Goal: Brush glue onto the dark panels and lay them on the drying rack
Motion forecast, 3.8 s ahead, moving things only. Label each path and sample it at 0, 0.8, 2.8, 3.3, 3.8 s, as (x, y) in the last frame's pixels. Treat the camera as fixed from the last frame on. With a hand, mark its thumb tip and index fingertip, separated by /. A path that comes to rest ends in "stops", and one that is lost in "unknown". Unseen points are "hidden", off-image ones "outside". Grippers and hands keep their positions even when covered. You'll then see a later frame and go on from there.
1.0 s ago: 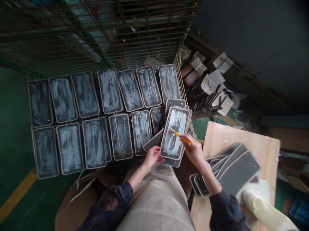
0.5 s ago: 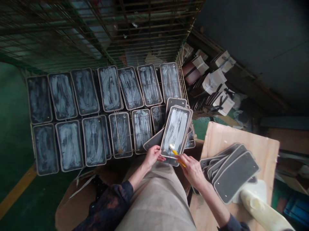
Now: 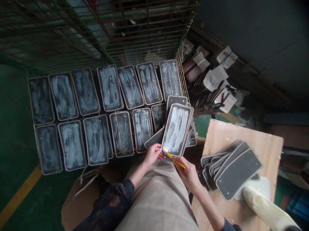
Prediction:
yellow-handled glue brush: (174, 159) (199, 146) (203, 128) (200, 122) (193, 130)
dark panel with pale edge: (177, 130) (178, 131) (132, 84) stops
left hand: (164, 148)/(163, 149) (165, 147)/(164, 145) (126, 101)/(125, 102) (162, 144)/(157, 145) (167, 143)/(161, 146)
right hand: (176, 163)/(173, 160) (202, 154)/(200, 147) (202, 139)/(202, 132) (202, 128)/(198, 122) (196, 134)/(192, 130)

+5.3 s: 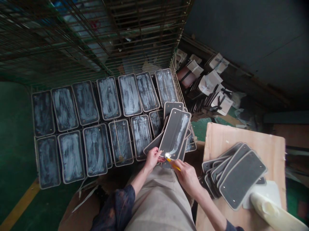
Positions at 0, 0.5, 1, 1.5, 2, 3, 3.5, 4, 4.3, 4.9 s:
yellow-handled glue brush: (173, 162) (177, 132) (181, 117) (187, 120) (178, 145) (176, 144) (175, 161) (193, 145) (189, 144) (187, 124)
right hand: (174, 167)/(170, 165) (181, 135)/(178, 132) (183, 121)/(179, 118) (191, 125)/(186, 124) (184, 152)/(176, 150) (178, 151)/(175, 148) (179, 165)/(177, 162) (194, 151)/(193, 146) (189, 149)/(189, 144) (189, 130)/(186, 126)

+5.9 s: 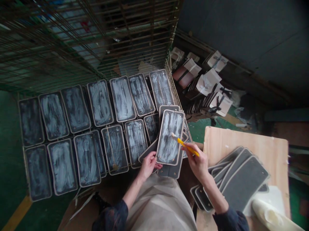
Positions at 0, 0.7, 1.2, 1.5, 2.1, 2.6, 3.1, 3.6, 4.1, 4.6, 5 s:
yellow-handled glue brush: (183, 144) (174, 136) (180, 122) (176, 121) (180, 155) (192, 143) (188, 142) (187, 143) (191, 142) (196, 145) (194, 160)
dark panel with pale edge: (170, 137) (170, 138) (170, 138) (170, 138) (171, 138) (169, 137) (115, 154) (112, 152) stops
dark panel with pale edge: (150, 151) (150, 151) (150, 151) (150, 151) (150, 151) (156, 150) (162, 148) (161, 149) (163, 150) (169, 146) (167, 145)
left hand: (158, 157)/(158, 154) (158, 156)/(157, 152) (158, 155)/(158, 152) (159, 155)/(157, 152) (159, 155)/(158, 152) (147, 157)/(151, 154) (96, 182)/(99, 175) (101, 181)/(102, 182) (146, 160)/(146, 159) (158, 157)/(156, 161) (161, 155)/(156, 146)
right hand: (185, 151)/(183, 145) (177, 140)/(176, 138) (183, 124)/(181, 122) (180, 124)/(178, 121) (184, 159)/(183, 155) (184, 154)/(181, 145) (176, 151)/(177, 143) (175, 151)/(176, 145) (179, 151)/(178, 145) (184, 151)/(184, 144) (182, 162)/(184, 155)

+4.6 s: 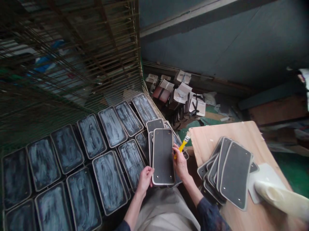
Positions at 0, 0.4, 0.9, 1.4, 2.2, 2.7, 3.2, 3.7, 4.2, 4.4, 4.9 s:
yellow-handled glue brush: (182, 146) (185, 161) (186, 154) (304, 221) (298, 211) outside (298, 223) (290, 216) (298, 216) (290, 215) (186, 146)
dark panel with pale edge: (163, 156) (162, 156) (166, 149) (163, 151) (162, 150) (162, 151) (162, 150) (162, 150) (163, 151) (164, 152) (166, 151)
left hand: (154, 169)/(154, 174) (157, 167)/(151, 159) (164, 160)/(159, 151) (162, 172)/(155, 167) (165, 177)/(158, 176) (166, 177)/(159, 176) (165, 177)/(159, 176) (164, 177)/(159, 176) (166, 176)/(159, 176) (165, 174)/(159, 176) (160, 170)/(157, 174)
right hand: (175, 155)/(172, 149) (177, 166)/(176, 159) (176, 160)/(177, 152) outside (298, 211)/(290, 206) outside (301, 224)/outside (301, 225)/(299, 227) (302, 218)/(297, 216) (291, 218)/(285, 212) (192, 153)/(187, 148)

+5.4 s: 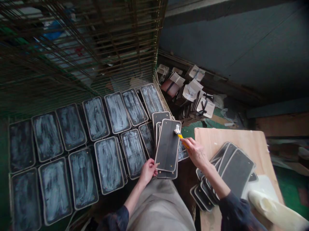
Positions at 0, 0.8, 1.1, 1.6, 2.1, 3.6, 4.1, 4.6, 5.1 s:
yellow-handled glue brush: (182, 138) (170, 149) (173, 126) (166, 167) (180, 130) (179, 166) (175, 177) (171, 152) (167, 146)
right hand: (184, 145)/(180, 140) (175, 152)/(171, 150) (176, 131)/(173, 127) (171, 172)/(166, 171) (183, 134)/(179, 131) (184, 171)/(179, 168) (180, 184)/(175, 180) (176, 156)/(172, 153) (171, 151)/(167, 148)

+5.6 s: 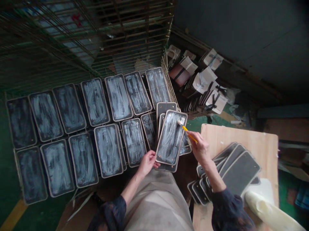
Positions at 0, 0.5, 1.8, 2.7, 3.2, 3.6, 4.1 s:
yellow-handled glue brush: (186, 131) (190, 129) hidden (189, 143) (185, 134) (182, 148) (174, 165)
dark panel with pale edge: (171, 137) (172, 139) (169, 124) (148, 101) (141, 93) stops
left hand: (158, 155)/(156, 156) (159, 155)/(157, 155) (150, 131)/(151, 132) unknown

